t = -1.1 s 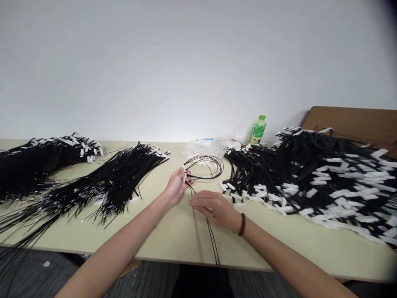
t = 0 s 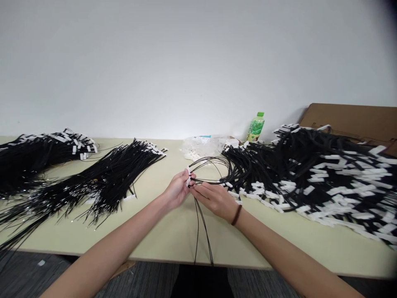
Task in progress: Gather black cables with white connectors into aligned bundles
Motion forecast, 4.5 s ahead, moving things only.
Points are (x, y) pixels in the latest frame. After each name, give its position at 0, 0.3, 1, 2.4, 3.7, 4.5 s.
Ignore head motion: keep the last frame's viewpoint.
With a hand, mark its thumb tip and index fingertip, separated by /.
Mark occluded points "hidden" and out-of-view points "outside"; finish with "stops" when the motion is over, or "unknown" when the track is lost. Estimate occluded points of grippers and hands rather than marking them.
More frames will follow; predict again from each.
black cable harness with white connectors: (208, 171) (208, 171) (203, 169) (211, 183) (213, 188) (202, 163)
left hand: (191, 169)/(192, 175) (191, 169)/(191, 174) (185, 168)/(186, 171) (196, 174)/(196, 182) (199, 174)/(199, 183) (189, 154)/(188, 161)
right hand: (197, 194)/(193, 192) (196, 192)/(192, 190) (226, 159)/(223, 163) (207, 182)/(209, 189) (204, 182)/(204, 187) (205, 182)/(200, 174)

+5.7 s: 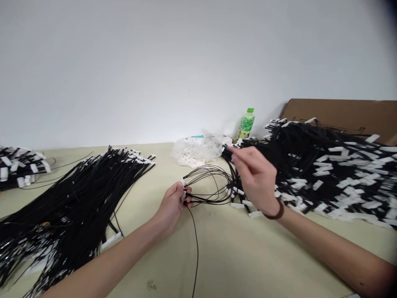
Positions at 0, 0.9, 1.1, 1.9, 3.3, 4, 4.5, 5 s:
black cable harness with white connectors: (207, 185) (207, 192) (207, 191) (207, 194) (210, 197) (202, 185) (200, 189) (201, 190)
left hand: (187, 180)/(187, 188) (186, 185)/(189, 192) (186, 184)/(189, 191) (189, 184)/(191, 195) (194, 189)/(196, 202) (182, 183)/(184, 193) stops
right hand: (234, 160)/(227, 151) (215, 200)/(214, 199) (216, 200)/(215, 200) (215, 195)/(212, 193) (200, 201)/(202, 204) (203, 213)/(193, 215) (208, 187)/(201, 187) (242, 152)/(236, 151)

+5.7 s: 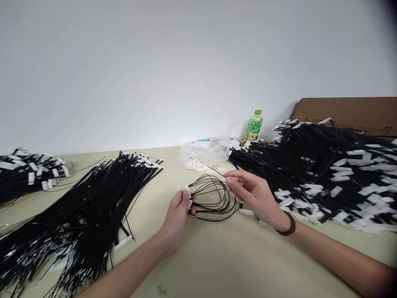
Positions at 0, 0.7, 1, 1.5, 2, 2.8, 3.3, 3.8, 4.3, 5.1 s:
black cable harness with white connectors: (212, 198) (213, 200) (213, 201) (213, 203) (214, 203) stops
right hand: (228, 183)/(223, 178) (222, 191)/(218, 191) (222, 192)/(217, 193) (219, 197)/(214, 198) (218, 200)/(213, 201) (217, 205)/(210, 207) (216, 206)/(209, 207) (217, 206)/(209, 206) (219, 204)/(212, 205) (222, 201)/(214, 202)

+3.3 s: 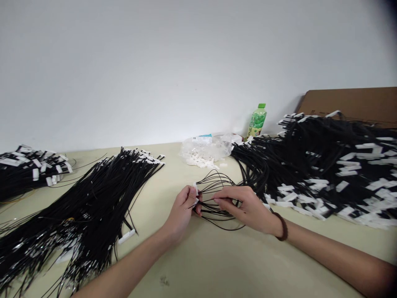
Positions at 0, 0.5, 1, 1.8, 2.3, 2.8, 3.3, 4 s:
right hand: (218, 201)/(211, 201) (219, 201)/(211, 201) (221, 199)/(214, 199) (224, 196)/(216, 196) (228, 207)/(220, 204) (234, 215)/(225, 211) (232, 217)/(223, 214) (234, 220)/(224, 217)

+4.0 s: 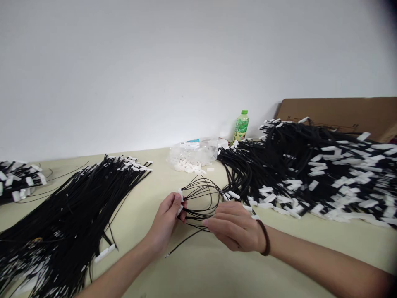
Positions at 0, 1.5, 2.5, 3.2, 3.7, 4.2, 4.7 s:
right hand: (214, 228)/(204, 225) (214, 225)/(205, 222) (222, 207)/(214, 202) (236, 182)/(230, 177) (232, 178)/(228, 172) (228, 166)/(225, 164) (236, 163)/(230, 167)

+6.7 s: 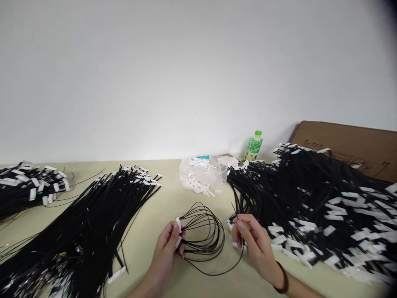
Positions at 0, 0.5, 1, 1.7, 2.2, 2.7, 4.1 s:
black cable harness with white connectors: (202, 234) (201, 232) (200, 231) (192, 223) (190, 222) (189, 225) (186, 229)
right hand: (239, 225)/(235, 226) (236, 223)/(237, 238) (239, 234)/(242, 248) (253, 205)/(250, 202) (249, 203)/(248, 203) (230, 201)/(232, 202) (179, 221)/(179, 224)

